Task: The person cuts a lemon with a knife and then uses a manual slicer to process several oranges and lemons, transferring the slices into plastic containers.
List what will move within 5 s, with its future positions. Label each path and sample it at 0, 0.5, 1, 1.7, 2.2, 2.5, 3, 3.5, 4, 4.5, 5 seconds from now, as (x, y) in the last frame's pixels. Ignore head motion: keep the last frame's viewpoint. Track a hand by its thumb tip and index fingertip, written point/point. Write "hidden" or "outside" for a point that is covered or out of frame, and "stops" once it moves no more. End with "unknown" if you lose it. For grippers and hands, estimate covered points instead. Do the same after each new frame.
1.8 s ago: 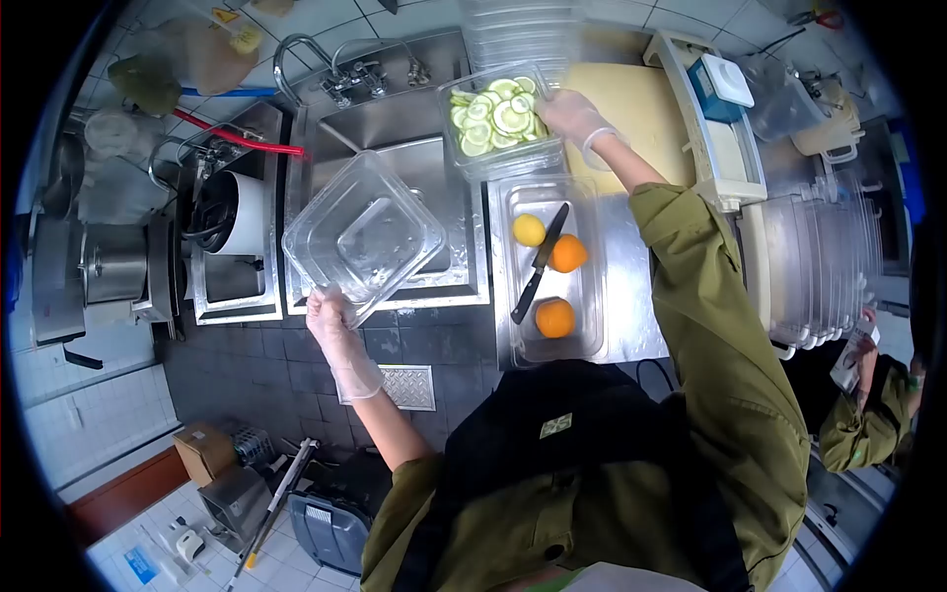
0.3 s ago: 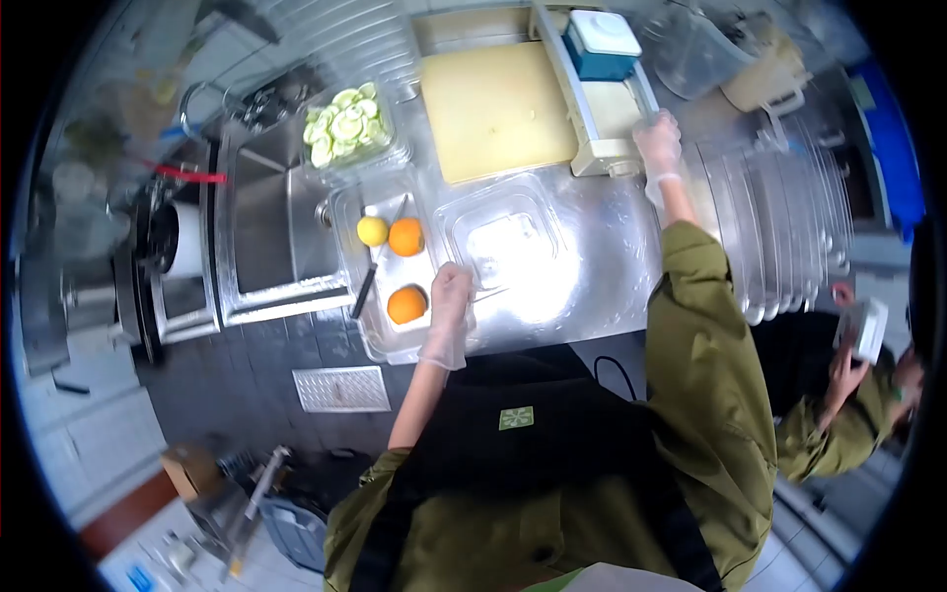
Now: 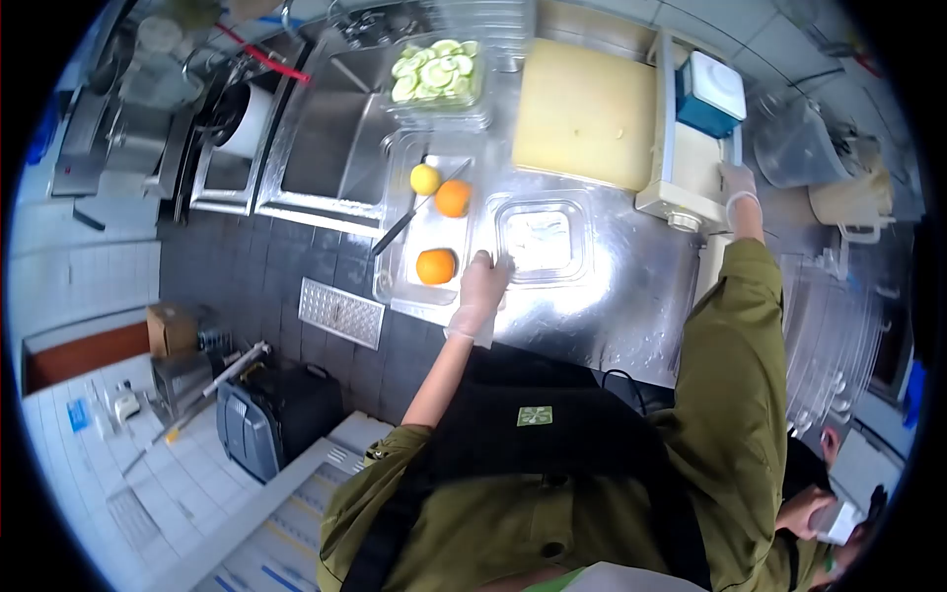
yellow lemon: (425, 179) (426, 182) (481, 143) (565, 115) (565, 115) (565, 115) (564, 120) (565, 121) (568, 118) stops
black-handled knife: (419, 209) (419, 209) (419, 209) (439, 187) (453, 172) (604, 131) (617, 134) (590, 121) (578, 124) stops
cream manual slicer frame: (695, 136) (659, 130) (663, 122) (674, 126) stops
left hand: (504, 259)/(493, 268) (423, 172)/(423, 167) (488, 162)/(484, 131) (487, 138)/(471, 146) (448, 199)/(444, 204) (590, 143)/(607, 152) (554, 118)/(545, 101) (558, 127)/(552, 120) (561, 119)/(556, 113) (561, 117)/(556, 107) (564, 117)/(557, 102)
right hand: (719, 167)/(724, 168) (687, 160)/(689, 160) (694, 157)/(698, 156) (631, 169)/(629, 147) (558, 207)/(545, 199) (586, 171)/(584, 150) (599, 151)/(597, 158) (598, 148)/(603, 142) (588, 151)/(592, 142) (583, 141)/(590, 139) (588, 144)/(594, 145)

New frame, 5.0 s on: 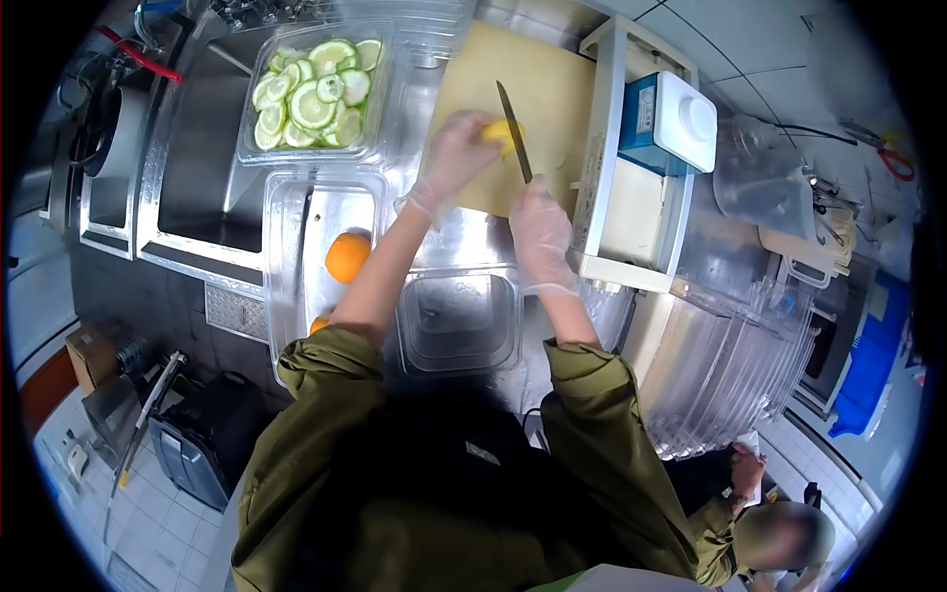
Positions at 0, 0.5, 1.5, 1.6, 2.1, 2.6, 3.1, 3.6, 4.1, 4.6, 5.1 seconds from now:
lemon half: hidden hidden (473, 129) (473, 129) (473, 129) (473, 129) (473, 129) (473, 129) (473, 129) (473, 129) (526, 107)
lemon half: hidden hidden (529, 123) (529, 123) (529, 123) (529, 123) (529, 123) (529, 123) (529, 123) (596, 169) (685, 249)
black-handled knife: (518, 145) (505, 124) (539, 194) (507, 202) (312, 298) (337, 285) (337, 285) (337, 285) (337, 285) (337, 285) hidden
cream manual slicer frame: (639, 160) (639, 160) (639, 160) (639, 160) (639, 160) (639, 160) (630, 153) (624, 135) (624, 135) (617, 148) (617, 148)
white slicer pusher block: (685, 123) (685, 123) (685, 123) (685, 123) (685, 123) (678, 115) (695, 132) (545, 47) (523, 51) stops
left hand: (496, 143)/(489, 120) (497, 139)/(488, 119) (482, 169)/(476, 149) (484, 267)/(480, 235) (321, 335)/(285, 303) (528, 326)/(539, 283) (595, 271)/(593, 250) (579, 266)/(581, 252) (581, 269)/(581, 262) (509, 223)/(506, 198) (565, 126)/(536, 79)
right hand: (526, 188)/(533, 187) (516, 166)/(519, 162) (524, 250)/(521, 252) (486, 278)/(484, 261) (564, 247)/(559, 223) (678, 100)/(700, 96) (705, 105)/(729, 108) (543, 10)/(582, 15) (520, 78)/(538, 70) (499, 135)/(507, 114) (679, 269)/(698, 224)

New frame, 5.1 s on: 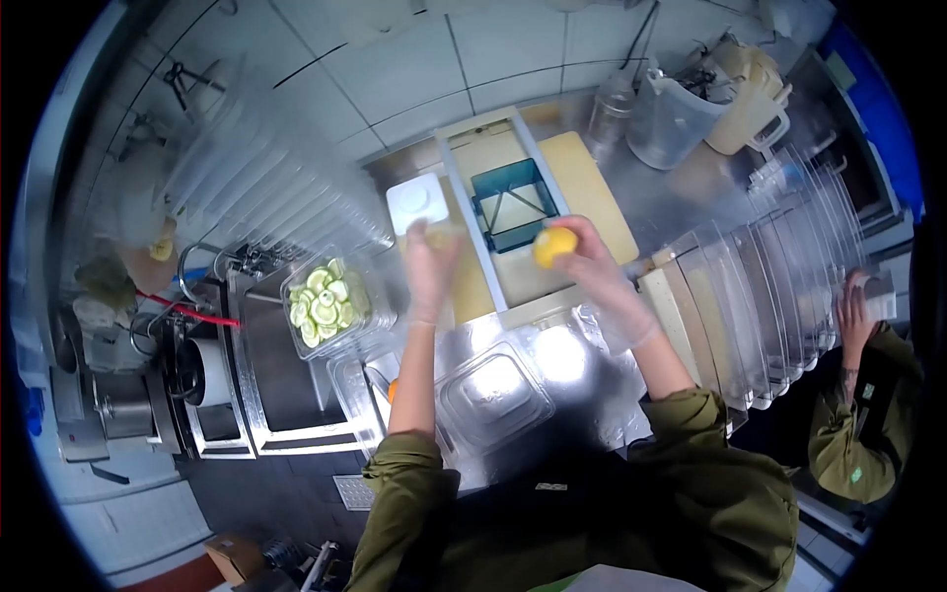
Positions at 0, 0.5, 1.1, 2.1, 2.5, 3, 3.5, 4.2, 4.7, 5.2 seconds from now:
lemon half: (438, 238) (515, 224) hidden (537, 234) (537, 234) hidden hidden hidden hidden hidden
lemon half: (555, 246) (616, 290) (588, 235) (507, 223) (507, 223) (507, 223) hidden hidden hidden hidden
white slicer pusher block: (417, 204) (417, 204) (417, 204) (428, 201) (418, 196) (427, 235) (509, 190) (510, 179) (521, 200) (494, 171)
teal slicer fruit holder: (512, 206) (512, 206) (512, 206) (511, 221) (515, 226) (515, 226) (515, 226) (515, 226) (523, 242) (511, 209)
left hand: (460, 233)/(426, 220) (536, 222)/(509, 217) (604, 247)/(590, 228) (464, 191)/(460, 161) (425, 233)/(421, 180) (456, 265)/(434, 217) (531, 197)/(506, 146) (532, 220)/(550, 159) (550, 238)/(559, 191) (544, 184)/(535, 165)
right hand: (553, 263)/(548, 222) (616, 299)/(625, 279) (579, 262)/(601, 223) (552, 224)/(556, 199) (571, 265)/(578, 247) stops

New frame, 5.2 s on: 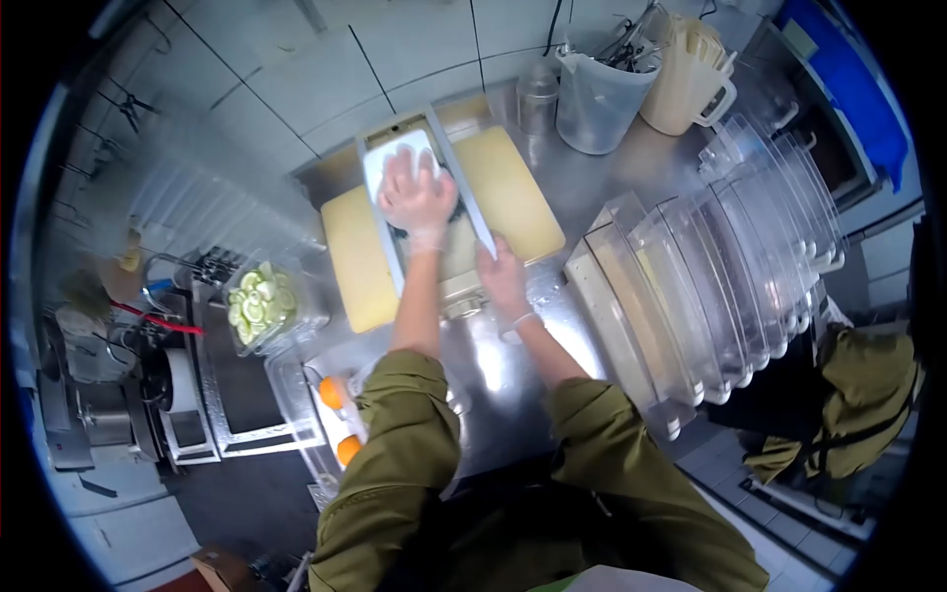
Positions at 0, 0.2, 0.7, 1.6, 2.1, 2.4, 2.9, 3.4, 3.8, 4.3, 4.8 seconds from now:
cream manual slicer frame: (426, 212) (429, 212) (438, 211) (437, 214) (430, 211) (428, 212) (404, 230) (398, 224) (394, 220) (419, 223) (424, 226)
white slicer pusher block: (402, 167) (398, 159) (396, 118) (406, 147) (389, 145) (379, 143) (364, 141) (386, 193) (377, 206) (382, 200) (393, 196)
teal slicer fruit holder: (426, 204) (420, 192) (413, 143) (427, 184) (421, 158) (422, 144) (393, 168) (411, 222) (411, 231) (409, 222) (411, 221)
left hand: (439, 173)/(426, 155) (433, 163)/(422, 147) (418, 108)/(401, 100) (411, 151)/(412, 135) (412, 126)/(409, 113) (407, 114)/(404, 103) (375, 149)/(365, 135) (389, 187)/(380, 179) (387, 194)/(377, 173) stops
right hand: (482, 248)/(487, 234) (476, 252)/(482, 239) (479, 250)/(491, 229) (474, 251)/(485, 228) (476, 253)/(486, 222) (478, 254)/(481, 222) (455, 280)/(461, 238) (453, 264)/(455, 239) (450, 251)/(456, 237) (452, 251)/(457, 240) (453, 254)/(462, 243)

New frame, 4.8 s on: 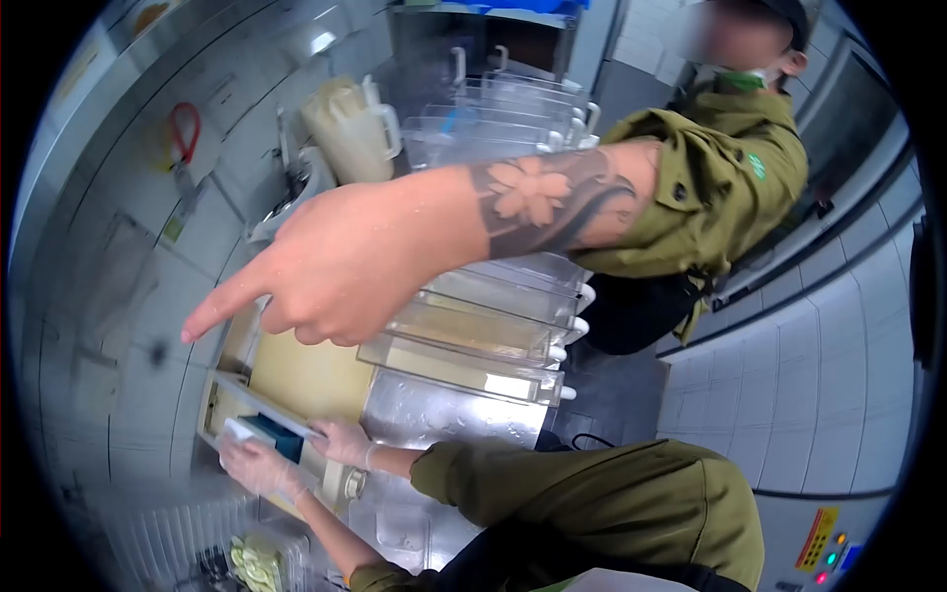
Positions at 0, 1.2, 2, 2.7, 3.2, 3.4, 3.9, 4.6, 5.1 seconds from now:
cream manual slicer frame: (281, 437) (269, 446) (272, 452) (273, 456) (270, 457) (268, 444) (273, 439) (271, 446) (257, 442)
white slicer pusher block: (247, 437) (197, 409) (197, 409) (197, 409) (207, 410) (205, 412) (273, 461) (215, 420) (195, 403)
teal slicer fruit holder: (277, 437) (226, 420) (226, 420) (226, 420) (234, 423) (232, 420) (289, 455) (249, 427) (226, 407)
clear plastic tub: hidden (109, 509) hidden (428, 249) (577, 152) stops
right hand: (311, 439)/(311, 425) (314, 435)/(313, 420) (310, 437)/(314, 417) (328, 423)/(332, 396) (305, 435)/(318, 423) (303, 431)/(309, 427) (305, 429)/(309, 429) (311, 449)/(307, 434) (310, 447)/(301, 430)

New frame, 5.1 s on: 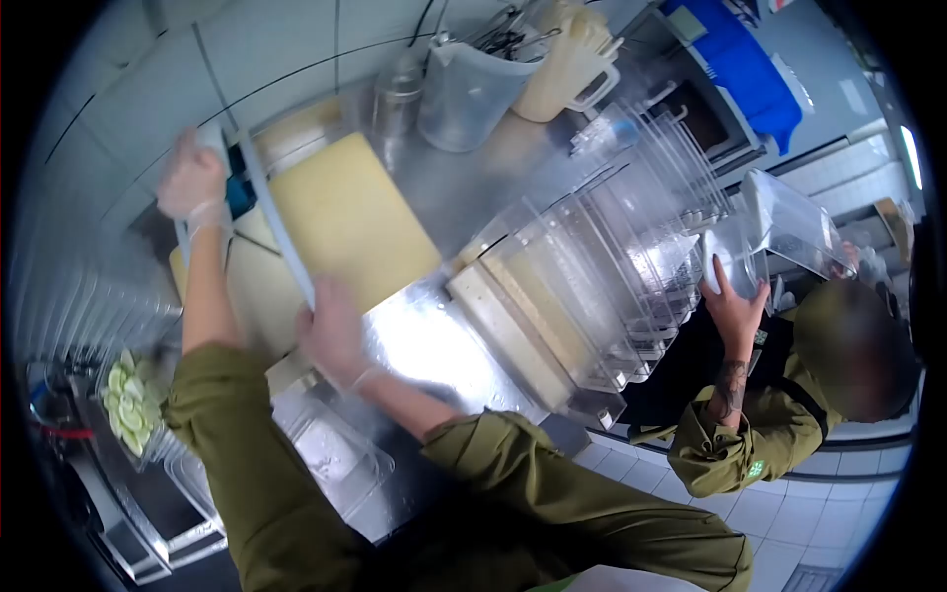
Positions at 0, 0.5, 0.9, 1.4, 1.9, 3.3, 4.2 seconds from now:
cream manual slicer frame: (249, 259) (249, 273) (255, 268) (254, 276) stops
white slicer pusher block: (204, 155) (250, 292) (216, 208) (214, 174) (205, 176) (214, 207) (208, 188)
teal slicer fruit holder: (234, 189) (283, 300) (256, 237) (242, 199) (236, 209) (252, 238) (242, 221)
left hand: (196, 147)/(192, 124) (257, 303)/(227, 268) (226, 206)/(213, 174) (211, 169)/(200, 147) (209, 160)/(195, 149) (218, 218)/(207, 180) (216, 181)/(202, 165)

